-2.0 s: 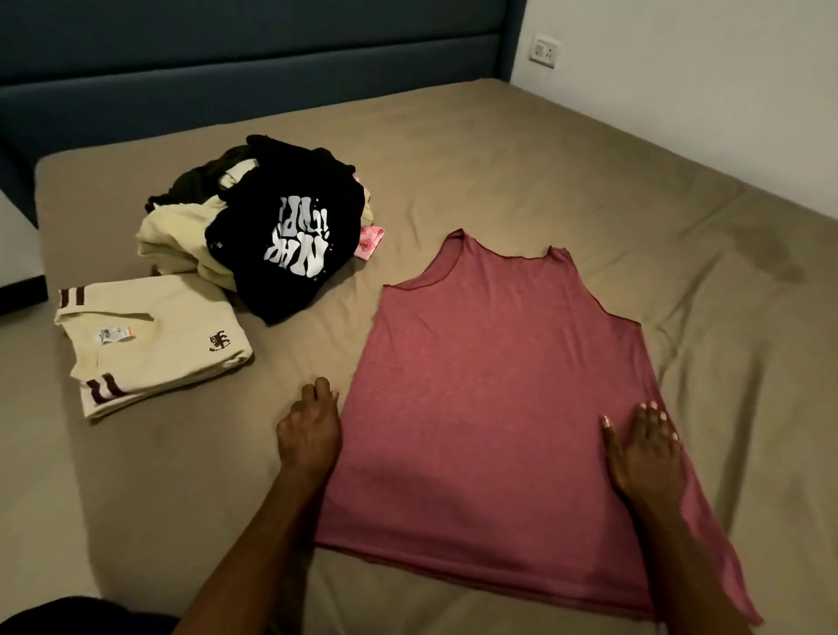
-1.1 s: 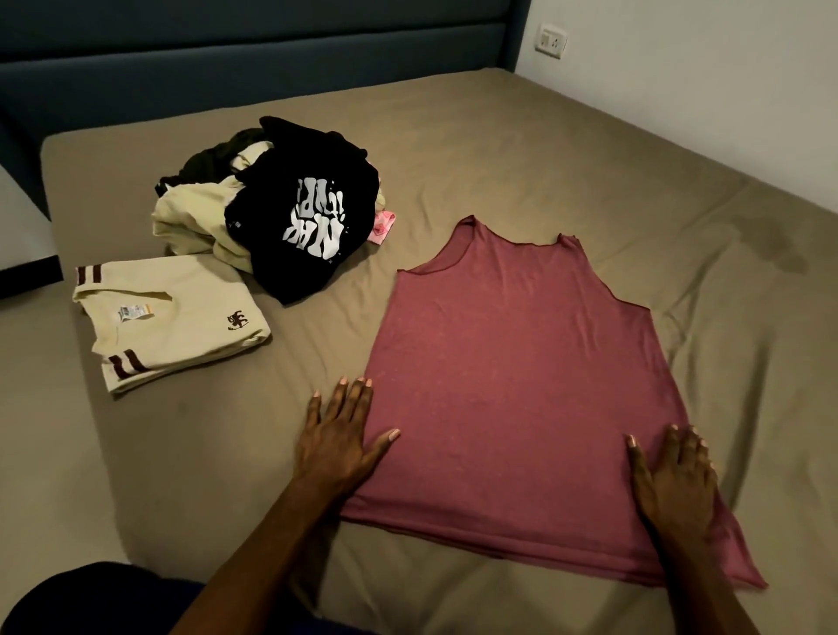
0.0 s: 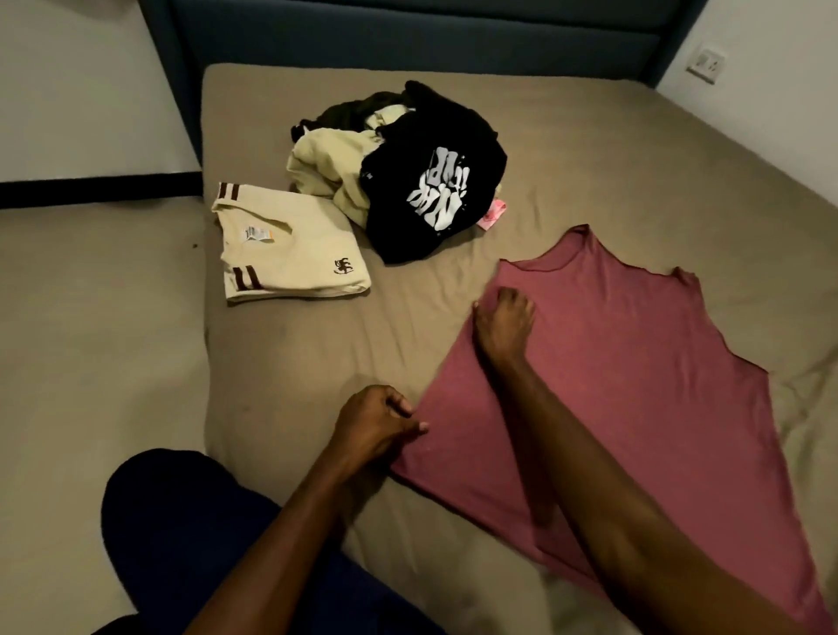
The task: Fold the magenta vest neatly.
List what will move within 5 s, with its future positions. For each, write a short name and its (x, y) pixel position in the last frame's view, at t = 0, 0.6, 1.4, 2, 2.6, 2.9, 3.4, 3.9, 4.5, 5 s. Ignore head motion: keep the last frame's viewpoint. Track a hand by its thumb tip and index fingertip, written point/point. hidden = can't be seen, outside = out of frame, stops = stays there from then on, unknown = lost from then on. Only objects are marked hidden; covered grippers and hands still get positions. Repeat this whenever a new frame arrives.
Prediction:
magenta vest: (615, 399) (594, 375) (654, 433) (692, 456) (692, 456) (692, 456) (692, 456) (684, 470) (632, 441) (626, 445)
left hand: (430, 430)/(406, 418) (432, 421)/(420, 416) (578, 542)/(579, 493) (578, 497)/(550, 426) (560, 558)/(512, 443) (564, 599)/(495, 446) (632, 553)/(607, 497) (829, 614)/outside (757, 626)/(750, 620) (710, 609)/(711, 598)
right hand: (480, 302)/(505, 300) (514, 266)/(517, 269) (632, 316)/(628, 321) (566, 377)/(582, 348) (547, 324)/(573, 307) (528, 459)/(555, 418) (758, 615)/(765, 588) outside/(813, 632) (758, 389)/(770, 401) (739, 331)/(738, 339)

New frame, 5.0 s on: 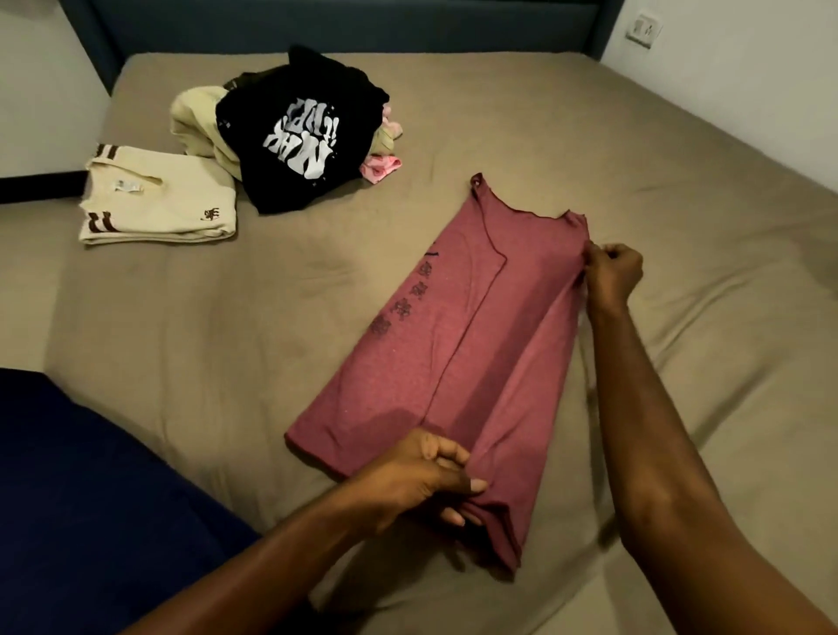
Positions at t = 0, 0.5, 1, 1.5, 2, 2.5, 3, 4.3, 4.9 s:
magenta vest: (458, 360) (448, 351) (434, 348) (441, 353) (447, 339) (480, 289) (452, 321) (383, 380) (394, 384)
left hand: (481, 490)/(475, 477) (389, 476)/(388, 464) (395, 467)/(388, 457) (297, 379)/(330, 346) (331, 407)/(361, 397) (410, 291)/(408, 305) (368, 325)/(368, 347) (316, 328)/(318, 322) (327, 323)/(328, 319)
right hand: (586, 249)/(586, 258) (492, 368)/(516, 350) (478, 512)/(499, 483) (533, 552)/(531, 533) (489, 468)/(480, 459) (542, 345)/(532, 348) (507, 412)/(492, 420) (456, 407)/(456, 406) (470, 422)/(470, 410)

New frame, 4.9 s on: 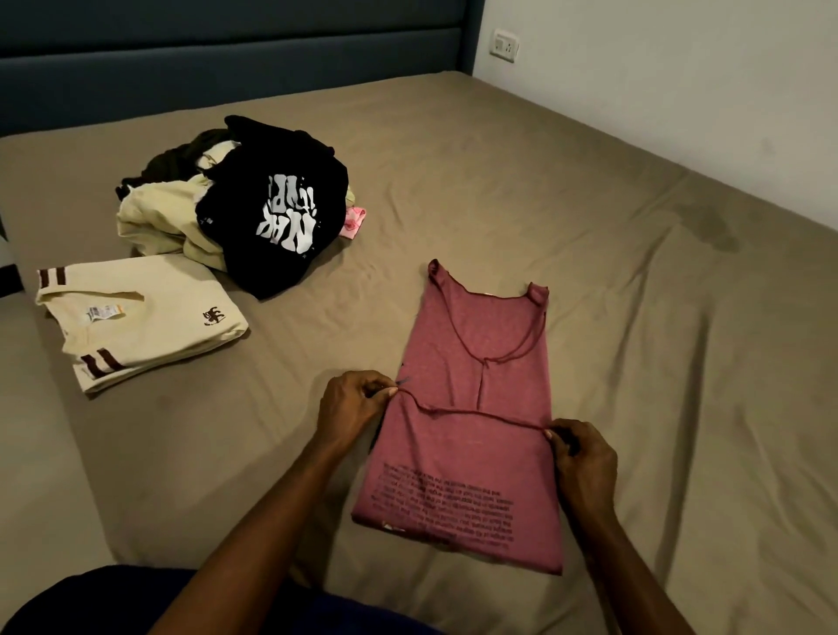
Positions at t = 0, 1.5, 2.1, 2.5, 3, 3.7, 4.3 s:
magenta vest: (471, 426) (503, 322) (483, 317) (468, 373) (453, 453) (456, 444) (458, 451)
left hand: (396, 392)/(393, 387) (437, 273)/(446, 285) (425, 308)/(429, 321) (398, 357)/(397, 381) (377, 442)/(360, 461) (397, 360)/(395, 376) (400, 404)/(382, 399)
right hand: (550, 436)/(548, 426) (571, 310)/(559, 308) (530, 322)/(526, 330) (535, 390)/(524, 399) (525, 466)/(545, 453) (516, 375)/(507, 385) (513, 398)/(527, 409)

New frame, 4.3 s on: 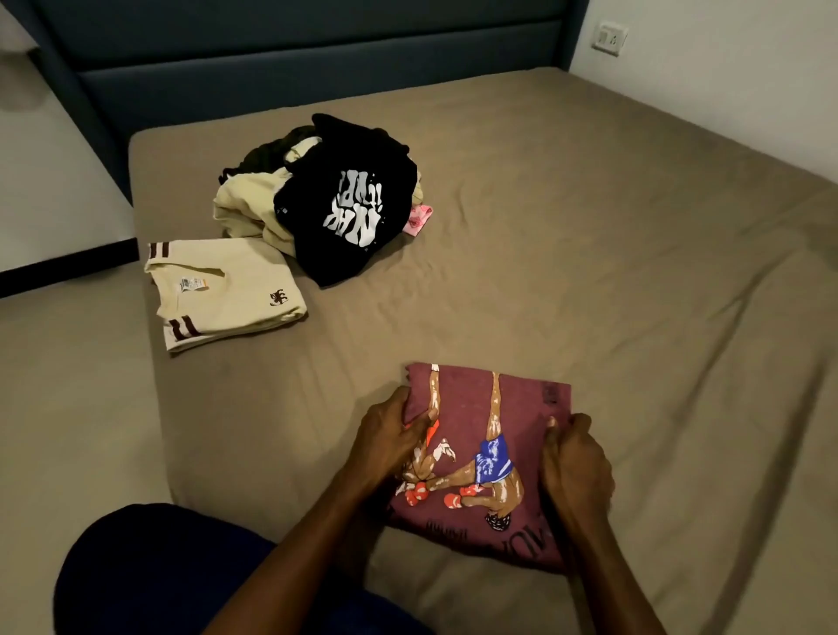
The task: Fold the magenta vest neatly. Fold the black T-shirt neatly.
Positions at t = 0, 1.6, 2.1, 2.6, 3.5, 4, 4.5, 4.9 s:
magenta vest: (484, 465) (240, 288) (231, 283) (223, 280) (213, 280) stops
black T-shirt with white print: (347, 199) (347, 199) (347, 199) (347, 199) (361, 188) (402, 230) (424, 275) (424, 312)
left hand: (432, 406)/(418, 397) (234, 234)/(238, 245) (208, 226)/(191, 240) (205, 231)/(188, 235) (345, 224)/(306, 215) (375, 202)/(383, 205) (359, 231)/(345, 210) (327, 237)/(346, 220)

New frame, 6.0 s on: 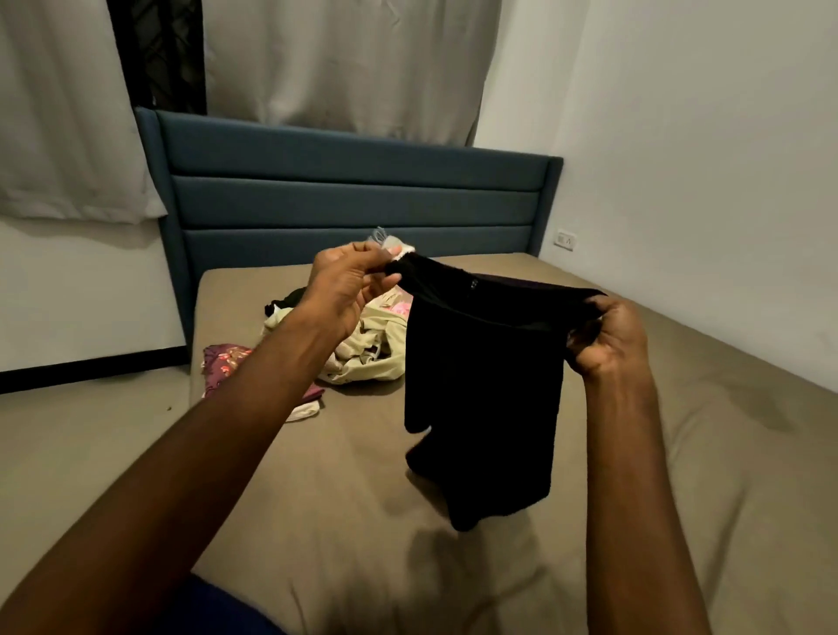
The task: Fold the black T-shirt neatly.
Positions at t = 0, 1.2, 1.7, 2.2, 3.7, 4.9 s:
black T-shirt with white print: (484, 386) (476, 470) (469, 497) (467, 484) (458, 476) (446, 486)
left hand: (397, 254)/(385, 256) (443, 486)/(451, 484) (426, 516)/(415, 519) (380, 482)/(383, 480) (358, 505)/(367, 480) (328, 507)/(332, 497)
right hand: (577, 310)/(582, 298) (549, 492)/(550, 486) (558, 516)/(566, 539) (611, 532)/(614, 533) (608, 556)/(588, 543) (603, 568)/(584, 542)

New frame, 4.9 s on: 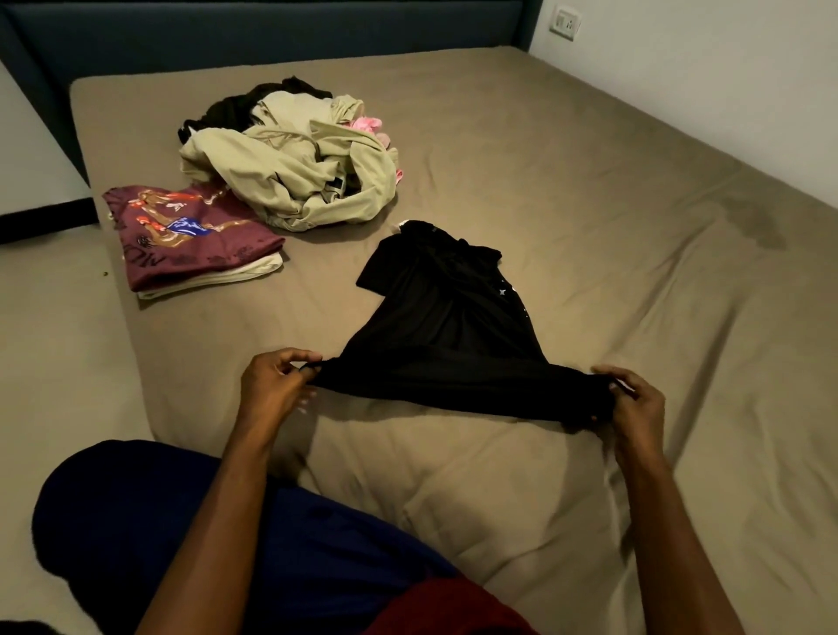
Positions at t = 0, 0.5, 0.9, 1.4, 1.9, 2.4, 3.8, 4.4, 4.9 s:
black T-shirt with white print: (445, 334) (445, 339) (443, 338) (449, 336) (449, 344) (450, 295) (511, 363) (505, 393) (505, 388)
left hand: (316, 369)/(319, 359) (301, 359)/(306, 349) (278, 356)/(292, 342) (296, 363)/(311, 340) (280, 368)/(288, 359) (328, 278)/(347, 262) (307, 404)/(330, 403) (322, 437)/(309, 427) (298, 446)/(291, 425)
right hand: (609, 397)/(592, 376) (615, 407)/(627, 401) (650, 402)/(616, 387) (670, 419)/(646, 382) (679, 431)/(673, 411) (652, 328)/(642, 309) (678, 502)/(674, 480) (676, 537)/(661, 530) (677, 506)/(672, 501)

